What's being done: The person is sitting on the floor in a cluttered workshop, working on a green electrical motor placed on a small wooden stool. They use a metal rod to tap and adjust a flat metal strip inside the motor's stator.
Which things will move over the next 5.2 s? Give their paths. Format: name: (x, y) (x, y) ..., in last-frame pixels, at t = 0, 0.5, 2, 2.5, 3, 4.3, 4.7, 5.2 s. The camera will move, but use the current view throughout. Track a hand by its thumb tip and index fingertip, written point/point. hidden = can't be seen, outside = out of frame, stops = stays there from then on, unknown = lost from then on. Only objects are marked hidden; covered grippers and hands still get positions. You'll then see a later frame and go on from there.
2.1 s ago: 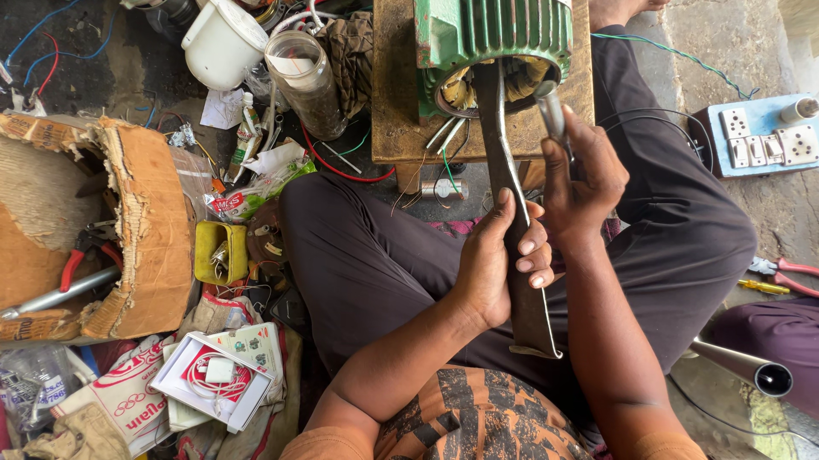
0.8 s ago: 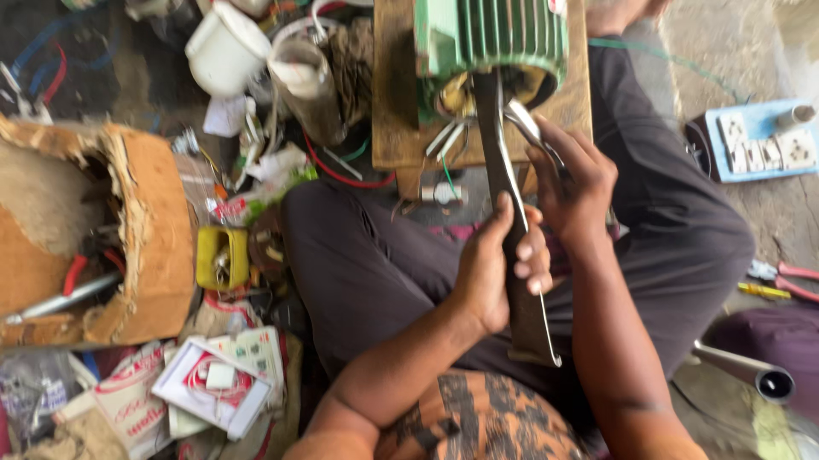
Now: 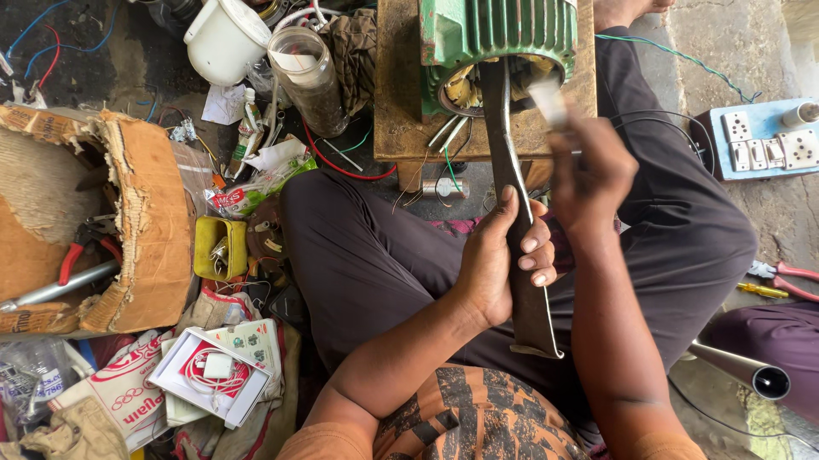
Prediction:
shiny round metal rod: (557, 118) (565, 118) (590, 114) (593, 112) (530, 135) (576, 111) (549, 123) (549, 128)
right hand: (551, 127)/(564, 105) (556, 126)/(575, 97) (574, 126)/(603, 94) (577, 124)/(604, 99) (531, 144)/(538, 114) (563, 125)/(586, 96) (550, 131)/(556, 106) (559, 140)/(560, 113)

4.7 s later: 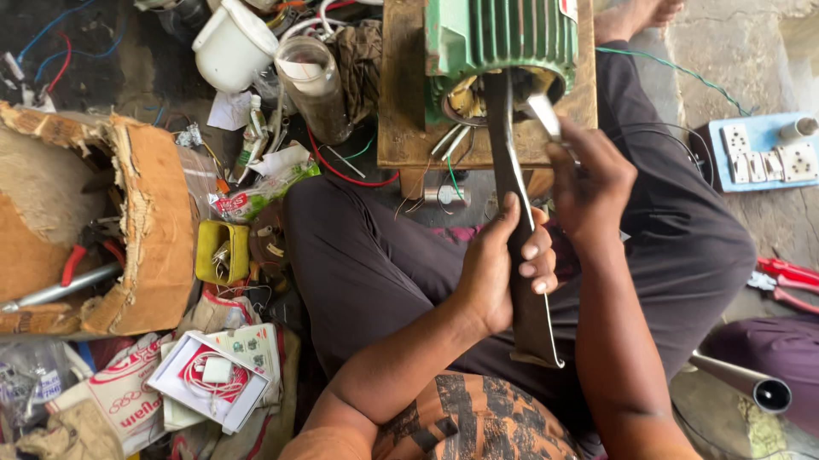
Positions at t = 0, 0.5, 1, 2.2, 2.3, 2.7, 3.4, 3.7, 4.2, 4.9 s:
long flat dark metal strip: (518, 215) (514, 208) (516, 208) (516, 209) (516, 204) (515, 208) (513, 207) (506, 218) (490, 216) (516, 205)
shiny round metal rod: (552, 128) (551, 133) (536, 127) (561, 122) (544, 118) (555, 120) (580, 122) (532, 131) (507, 130) (552, 116)
left hand: (507, 188)/(540, 214) (504, 188)/(538, 213) (504, 187)/(541, 214) (502, 186)/(539, 212) (504, 188)/(540, 213) (503, 185)/(537, 211) (497, 187)/(531, 209) (492, 192)/(520, 205) (485, 200)/(497, 220) (502, 196)/(533, 222)
right hand: (553, 135)/(558, 111) (561, 145)/(562, 118) (553, 145)/(552, 121) (573, 133)/(574, 111) (559, 140)/(554, 127) (571, 140)/(570, 118) (592, 136)/(607, 109) (554, 140)/(539, 113) (555, 162)/(523, 133) (576, 135)/(571, 116)

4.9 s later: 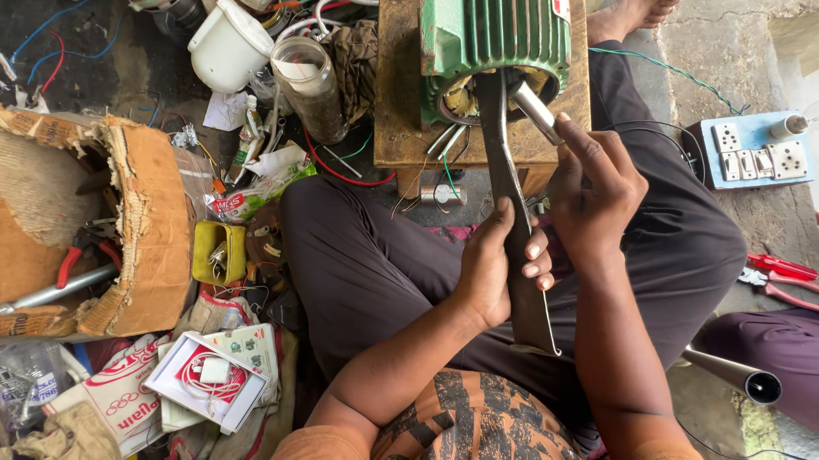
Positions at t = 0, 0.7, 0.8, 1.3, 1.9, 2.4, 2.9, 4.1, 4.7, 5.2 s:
shiny round metal rod: (545, 121) (527, 127) (525, 126) (523, 125) (570, 117) (547, 119) (562, 115) (580, 114) (528, 132) (563, 124)
right hand: (569, 140)/(564, 122) (542, 148)/(537, 117) (541, 147)/(539, 115) (537, 146)/(534, 115) (580, 140)/(587, 108) (567, 140)/(565, 108) (570, 134)/(578, 106) (588, 137)/(599, 107) (543, 152)/(538, 124) (575, 137)/(580, 112)

